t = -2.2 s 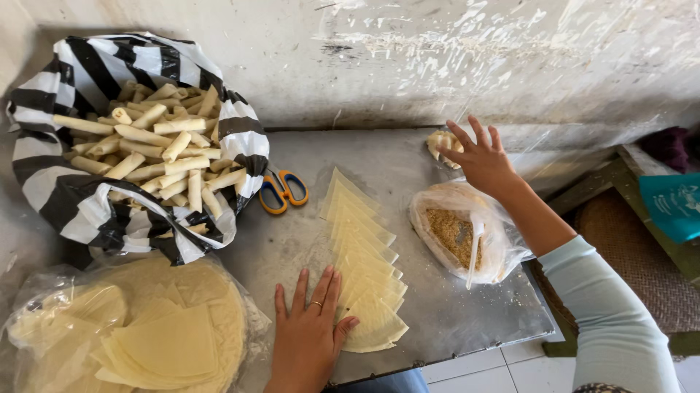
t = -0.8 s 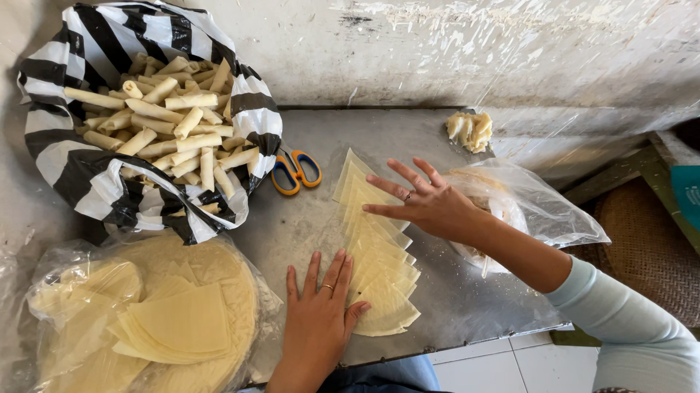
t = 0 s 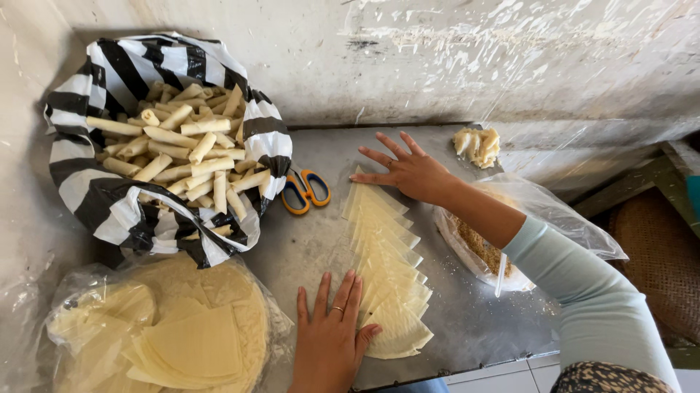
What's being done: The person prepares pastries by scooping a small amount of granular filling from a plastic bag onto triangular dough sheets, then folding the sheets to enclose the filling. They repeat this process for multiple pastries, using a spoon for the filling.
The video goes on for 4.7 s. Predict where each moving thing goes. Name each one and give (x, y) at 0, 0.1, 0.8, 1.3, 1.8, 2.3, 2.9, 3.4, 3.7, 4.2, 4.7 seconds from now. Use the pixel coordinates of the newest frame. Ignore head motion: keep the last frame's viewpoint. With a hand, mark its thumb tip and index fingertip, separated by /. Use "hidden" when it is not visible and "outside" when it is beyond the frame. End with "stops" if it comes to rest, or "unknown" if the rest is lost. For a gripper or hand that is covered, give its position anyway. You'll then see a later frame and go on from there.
right hand: (394, 173)/(353, 177) (395, 171)/(353, 174) (400, 170)/(357, 165) (479, 164)/(465, 162) (475, 150)/(467, 141) (478, 158)/(462, 154) (405, 213)/(366, 202) (415, 202)/(374, 204) (403, 203)/(363, 207) (402, 181)/(355, 185) (398, 175)/(362, 156)

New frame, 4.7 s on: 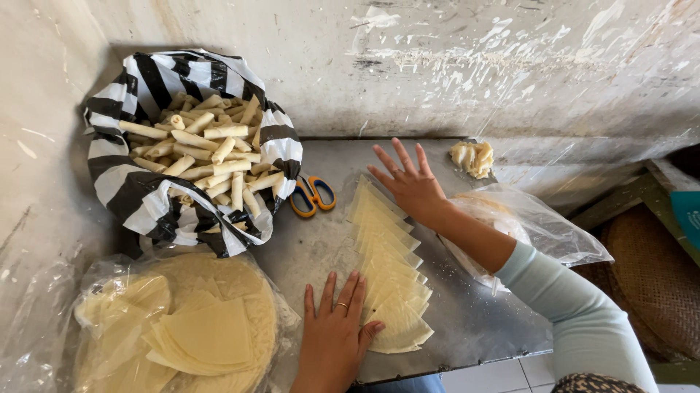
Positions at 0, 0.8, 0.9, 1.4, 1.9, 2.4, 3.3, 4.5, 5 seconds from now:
right hand: (401, 185)/(367, 166) (401, 190)/(365, 179) (395, 192)/(356, 183) (416, 217)/(376, 198) (426, 238)/(409, 231) (462, 355)/(423, 320) (451, 370)/(431, 329) (449, 380)/(408, 332) (444, 383)/(404, 335)

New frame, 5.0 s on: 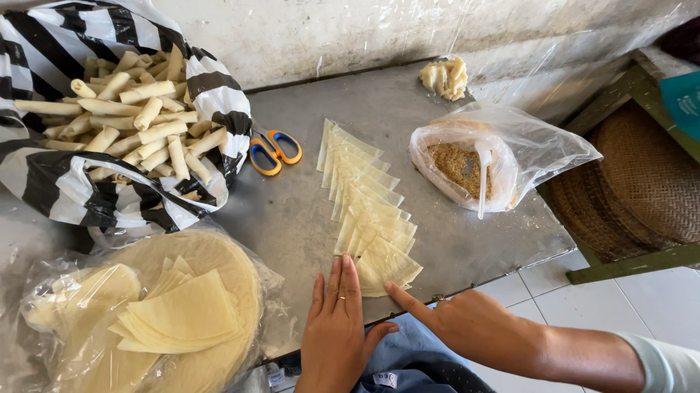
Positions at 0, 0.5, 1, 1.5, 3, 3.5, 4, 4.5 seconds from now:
white plastic spoon: (482, 178) (482, 178) (482, 178) (482, 178) (482, 178) (504, 181) (507, 182) (523, 189)
triangular dough sheet: (384, 269) (385, 271) (385, 271) (385, 271) (388, 265) (382, 275) (375, 285) (362, 293)
left hand: (399, 328)/(345, 262) (383, 311)/(334, 256) (373, 301)/(332, 255) (375, 297)/(339, 252) (357, 268)/(335, 267) (357, 285)/(335, 278) (350, 289)/(330, 296) (344, 315)/(329, 304)
right hand: (440, 319)/(394, 281) (506, 203)/(502, 191) (495, 206)/(485, 188) (546, 143)/(579, 107) (491, 221)/(481, 191) (498, 188)/(503, 177) (512, 189)/(524, 183) (538, 198)/(545, 194)

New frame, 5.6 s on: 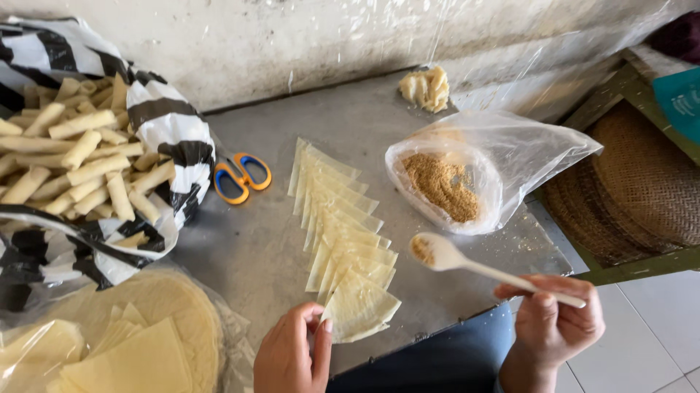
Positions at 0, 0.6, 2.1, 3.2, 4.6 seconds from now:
white plastic spoon: (492, 274) (409, 311) (462, 207) stops
left hand: (328, 324)/(318, 311) (325, 322)/(314, 309) (334, 337)/(324, 315) (344, 335)/(343, 325) (348, 324)/(340, 315)
right hand: (547, 290)/(539, 282) (451, 319)/(449, 307) (467, 256)/(502, 221) (362, 345)/(361, 314) (369, 320)/(357, 294)

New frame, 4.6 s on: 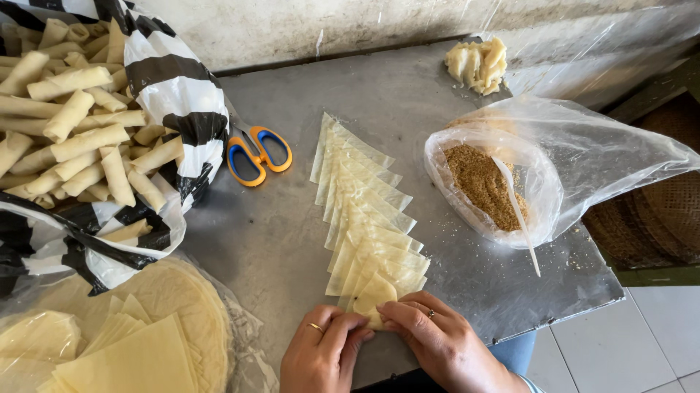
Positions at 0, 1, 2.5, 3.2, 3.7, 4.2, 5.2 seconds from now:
white plastic spoon: (518, 216) (518, 216) (518, 216) (518, 216) (518, 216) (522, 213) (529, 206)
triangular dough sheet: (375, 305) (376, 320) (379, 329) (376, 310) (514, 323) outside hidden
left hand: (368, 330)/(360, 321) (373, 334)/(358, 330) (373, 334)/(356, 331) (378, 337)/(363, 302) (379, 335)/(338, 330) (380, 347)/(343, 341) (369, 335)/(348, 334)
right hand: (393, 332)/(384, 303) (391, 336)/(391, 322) (392, 331)/(394, 317) (421, 330)/(385, 289) (520, 320)/(559, 337) (279, 98)/outside (532, 255)/(534, 231)

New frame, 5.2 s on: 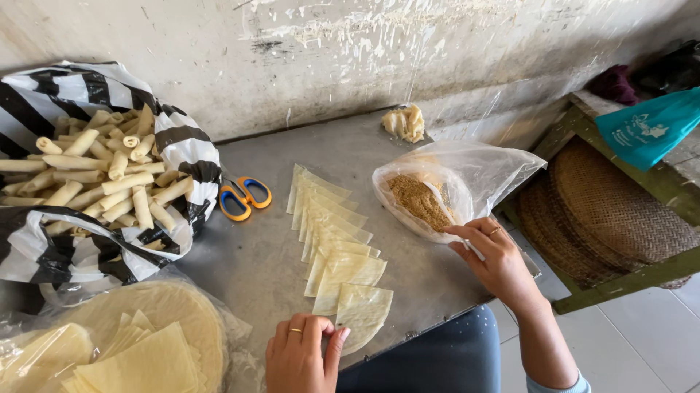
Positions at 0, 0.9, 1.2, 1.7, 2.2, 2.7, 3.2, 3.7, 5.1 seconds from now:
white plastic spoon: (444, 211) (472, 210) (470, 230) (396, 305) (391, 313) (403, 302) (461, 216) (431, 223) (431, 223)
triangular dough sheet: (362, 314) (357, 315) (352, 312) (349, 309) (348, 309) (347, 308) (351, 309) (354, 306) (342, 304)
left hand: (345, 331)/(328, 334) (339, 329)/(325, 327) (342, 333)/(322, 317) (324, 327)/(314, 311) (324, 330)/(313, 312) (325, 329)/(314, 312) (333, 333)/(320, 314) (340, 345)/(337, 324) (342, 328)/(333, 321)
right hand: (454, 246)/(451, 227) (501, 221)/(490, 215) (520, 241)/(499, 236) (450, 299)/(431, 304) (448, 310)/(432, 310) (469, 302)/(452, 303) (477, 230)/(475, 219) (383, 308)/(387, 296) (359, 318)/(356, 308)

